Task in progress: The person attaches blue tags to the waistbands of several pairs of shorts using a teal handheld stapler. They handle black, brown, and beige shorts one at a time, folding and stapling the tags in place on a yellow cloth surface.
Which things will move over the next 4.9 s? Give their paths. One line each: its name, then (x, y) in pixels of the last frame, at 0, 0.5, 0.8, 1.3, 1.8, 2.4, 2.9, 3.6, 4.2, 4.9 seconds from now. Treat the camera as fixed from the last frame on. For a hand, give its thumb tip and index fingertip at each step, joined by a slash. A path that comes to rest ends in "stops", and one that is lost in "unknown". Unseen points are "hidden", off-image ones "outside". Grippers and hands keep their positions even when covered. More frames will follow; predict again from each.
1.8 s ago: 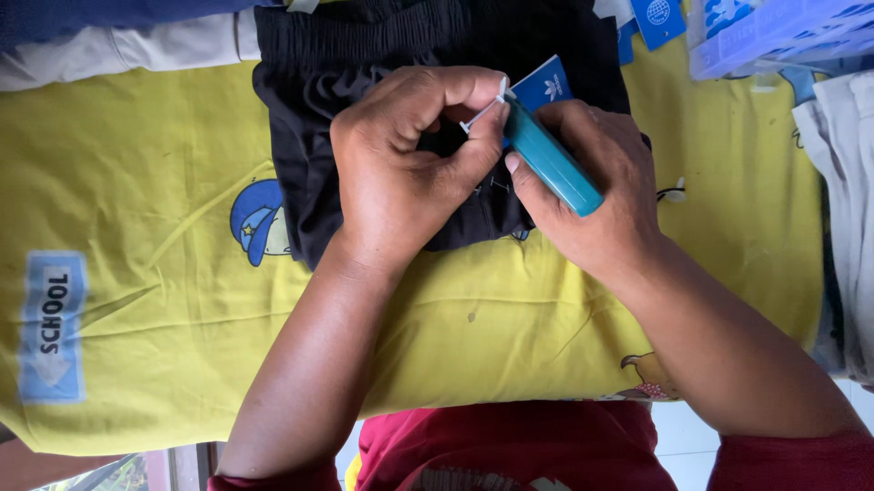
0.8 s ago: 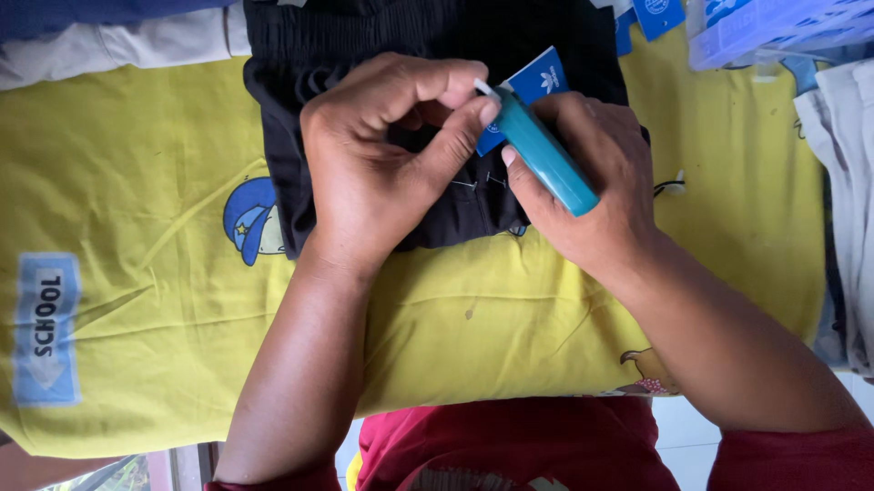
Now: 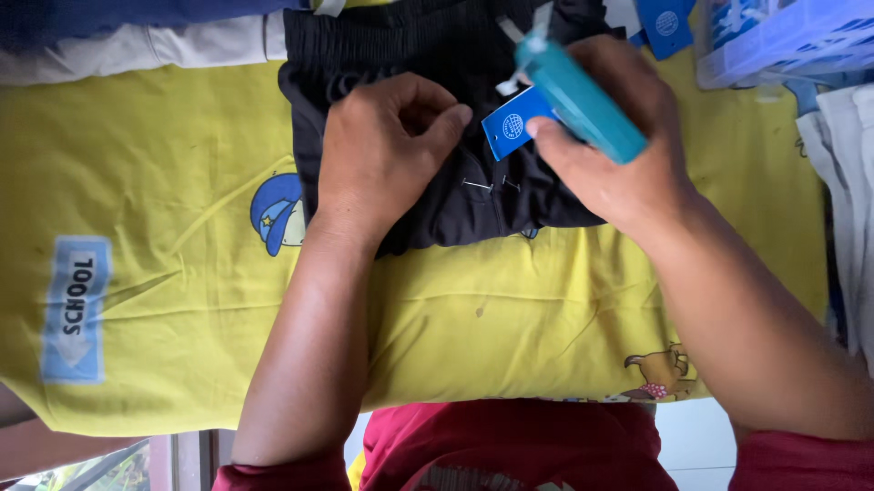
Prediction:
teal tagging gun: (580, 101) (562, 93) (548, 109) (540, 120) (578, 99) (622, 80) (588, 70) (543, 144) (537, 139) (523, 132)
black shorts: (462, 130) (477, 128) (489, 125) (476, 128) (490, 130) (487, 130) (478, 130) (466, 127) (462, 131) (453, 132)
blue hang tag: (519, 120) (520, 130) (513, 134) (507, 140) (532, 131) (544, 127) (535, 123) (502, 92) (493, 85) (486, 72)
white plastic fastener strip: (524, 63) (497, 69) (485, 91) (479, 109) (513, 83) (551, 54) (523, 44) (485, 146) (482, 138) (471, 123)
left hand: (461, 116)/(457, 119) (463, 118)/(460, 87) (455, 119)/(487, 88) (467, 110)/(468, 92) (472, 99)/(476, 92) (488, 89)/(487, 107) (489, 90)/(489, 106) (477, 99)/(489, 95) (474, 93)/(484, 81) (428, 55)/(439, 33)
right hand: (543, 113)/(548, 81) (526, 122)/(529, 91) (527, 138)/(532, 91) (528, 152)/(532, 95) (531, 132)/(547, 82) (543, 100)/(570, 91) (532, 96)/(555, 79) (550, 125)/(550, 101) (540, 105)/(553, 96) (514, 104)/(548, 90)

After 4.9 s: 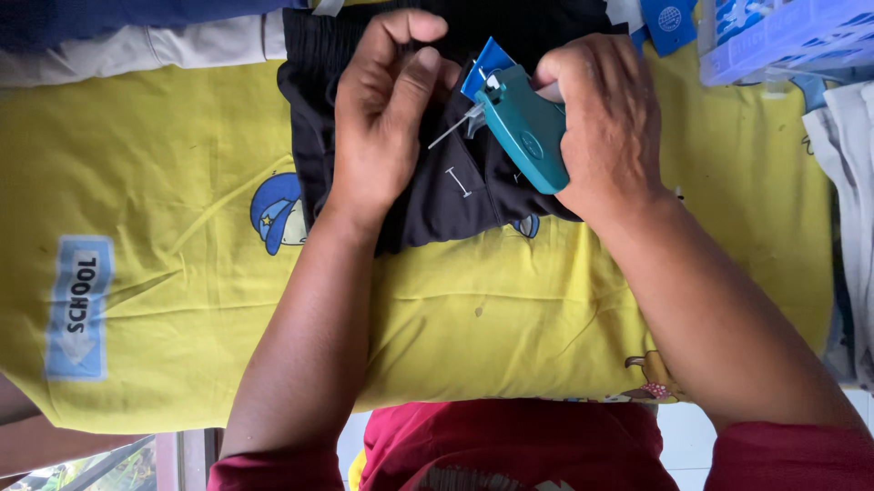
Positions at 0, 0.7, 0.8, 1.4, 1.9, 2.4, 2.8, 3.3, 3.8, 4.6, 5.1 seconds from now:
teal tagging gun: (526, 130) (524, 137) (527, 140) (537, 140) (545, 148) (551, 147) (551, 148) (554, 153) (556, 160) (586, 122) (654, 76)
black shorts: (453, 130) (459, 136) (459, 136) (460, 137) (460, 143) (448, 149) (454, 147) (447, 133) (443, 130) (433, 123) (443, 121)
blue hang tag: (488, 68) (484, 85) (486, 88) (484, 93) (493, 109) (496, 110) (492, 110) (494, 126) (494, 121) (505, 90) (467, 79)
white plastic fastener strip: (472, 120) (474, 131) (477, 132) (487, 141) (497, 152) (498, 151) (499, 152) (495, 163) (495, 163) (523, 117) (594, 48)
left hand: (428, 51)/(439, 29) (471, 87)/(473, 81) (474, 92)/(475, 93) (468, 91)/(471, 67) (482, 108)/(486, 100) (481, 113)/(487, 97) (480, 114)/(480, 96) (477, 141)/(493, 111) (483, 147)/(496, 106) (490, 124)/(486, 89) (429, 69)/(438, 63)
right hand: (516, 101)/(551, 87) (525, 107)/(534, 96) (523, 111)/(533, 99) (509, 115)/(520, 104) (511, 116)/(514, 112) (506, 117)/(511, 114) (508, 116)/(511, 111) (502, 112)/(512, 111) (502, 128)/(530, 134) (508, 125)/(521, 111) (584, 72)/(609, 83)

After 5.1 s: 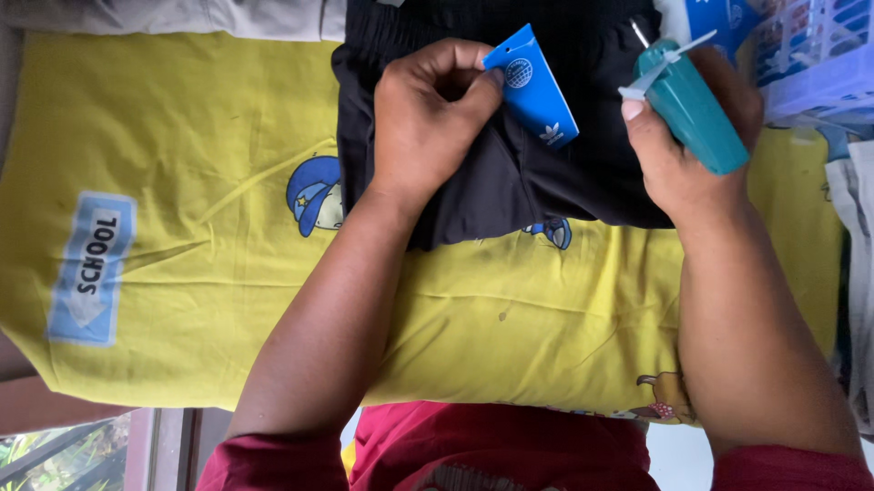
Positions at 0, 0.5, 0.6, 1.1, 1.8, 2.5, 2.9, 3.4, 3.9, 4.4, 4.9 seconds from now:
teal tagging gun: (690, 109) (676, 93) (680, 83) (689, 133) (716, 133) (741, 167) stops
black shorts: (505, 125) (518, 131) (523, 131) (523, 131) (512, 120) (431, 98) outside outside outside stops
blue hang tag: (533, 87) (553, 107) (555, 112) (555, 112) (555, 112) (456, 119) (242, 4) outside outside stops
white plastic fastener strip: (651, 75) (634, 56) (639, 48) (671, 84) hidden hidden hidden hidden hidden hidden hidden
left hand: (494, 73)/(505, 69) (527, 90)/(528, 43) (529, 110)/(540, 68) (465, 72)/(476, 24) (411, 87)/(370, 59) (257, 99)/outside outside outside outside outside outside
right hand: (638, 96)/(660, 110) (642, 97)/(676, 73) (658, 92)/(687, 65) (696, 177)/(737, 112) (716, 139)/(735, 86) (552, 75)/(556, 29) outside outside outside (235, 6)/outside outside

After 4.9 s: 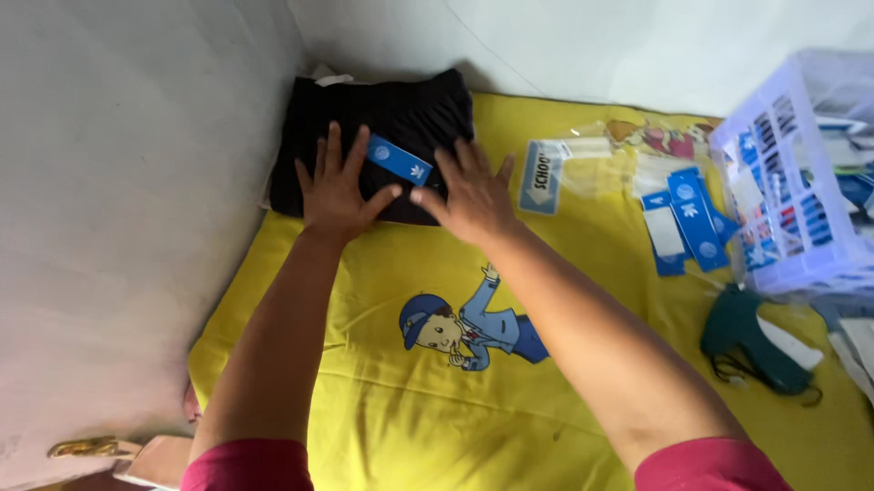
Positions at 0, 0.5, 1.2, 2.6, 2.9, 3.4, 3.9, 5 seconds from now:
mauve-beige shorts: outside outside outside outside outside outside outside (771, 388)
left hand: (399, 188)/(365, 126) (395, 137)/(355, 104) (510, 293)/(486, 235) outside/(867, 436) outside outside outside (862, 438)/(860, 427)
right hand: (417, 195)/(438, 150) (393, 149)/(422, 109) (509, 279)/(518, 228) outside outside outside outside outside

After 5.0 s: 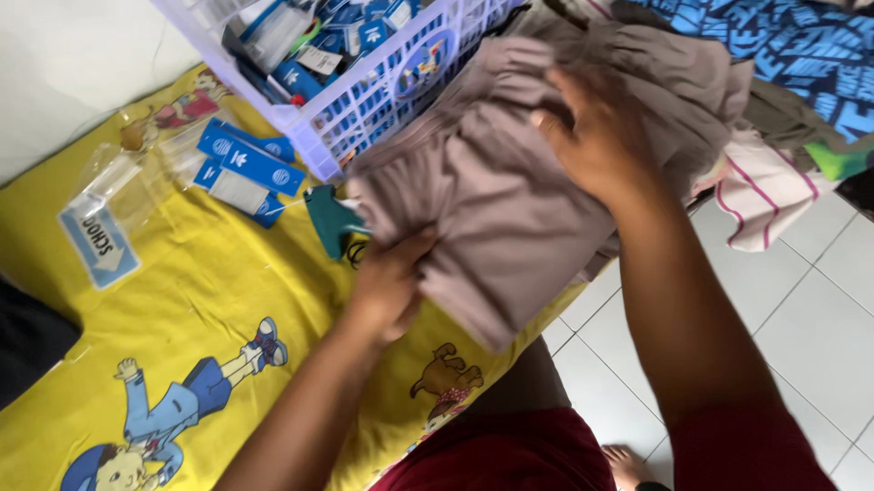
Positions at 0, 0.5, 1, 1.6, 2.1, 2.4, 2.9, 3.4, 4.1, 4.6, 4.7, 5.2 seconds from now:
mauve-beige shorts: (492, 191) (402, 243) (170, 365) (144, 387) (153, 375) (146, 380) (127, 389) (136, 378) (118, 395) stops
blue hang tag: (251, 158) (251, 158) (251, 158) (251, 158) (251, 158) (251, 158) (251, 158) (251, 158) (251, 158) (229, 148) (227, 148) (164, 224)
left hand: (436, 231)/(437, 221) (350, 282)/(340, 245) (130, 410)/(119, 377) (185, 342)/(176, 344) (181, 346)/(183, 344) (189, 358)/(167, 335) (196, 355)/(166, 340) (202, 350)/(196, 348) (162, 360)/(174, 358) (162, 357)/(172, 357) (166, 357)/(174, 361) (155, 352)/(161, 347)
right hand: (537, 116)/(551, 69) (467, 149)/(485, 144) (286, 226)/(280, 196) (200, 324)/(195, 314) (208, 312)/(204, 306) (201, 320)/(192, 313) (166, 352)/(173, 348) (173, 341)/(185, 341) (218, 193)/(197, 185) (266, 161)/(238, 132) (258, 163)/(235, 142) (152, 213)/(141, 204)

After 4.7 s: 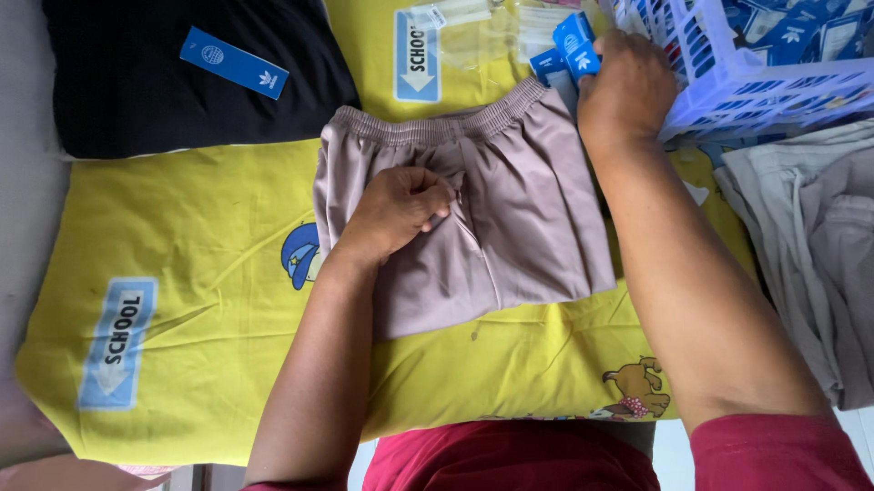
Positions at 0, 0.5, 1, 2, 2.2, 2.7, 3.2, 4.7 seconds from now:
teal tagging gun: (696, 195) (696, 195) (696, 195) (696, 195) (696, 195) (696, 195) (696, 195) (666, 168)
blue hang tag: (579, 50) (562, 88) (506, 164) (531, 161) (529, 170) (529, 189) (517, 191) (524, 206)
left hand: (444, 199)/(450, 207) (440, 189)/(448, 188) (444, 206)/(448, 204) (466, 214)/(452, 214) (450, 204)/(453, 206) (452, 196)/(449, 196) (444, 198)/(446, 193) (454, 199)/(454, 191)
right hand: (590, 82)/(599, 50) (568, 74)/(569, 61) (497, 162)/(504, 150) (502, 166)/(507, 154) (504, 185)/(510, 165) (486, 198)/(489, 176) (478, 191)/(475, 174) (660, 208)/(671, 163)

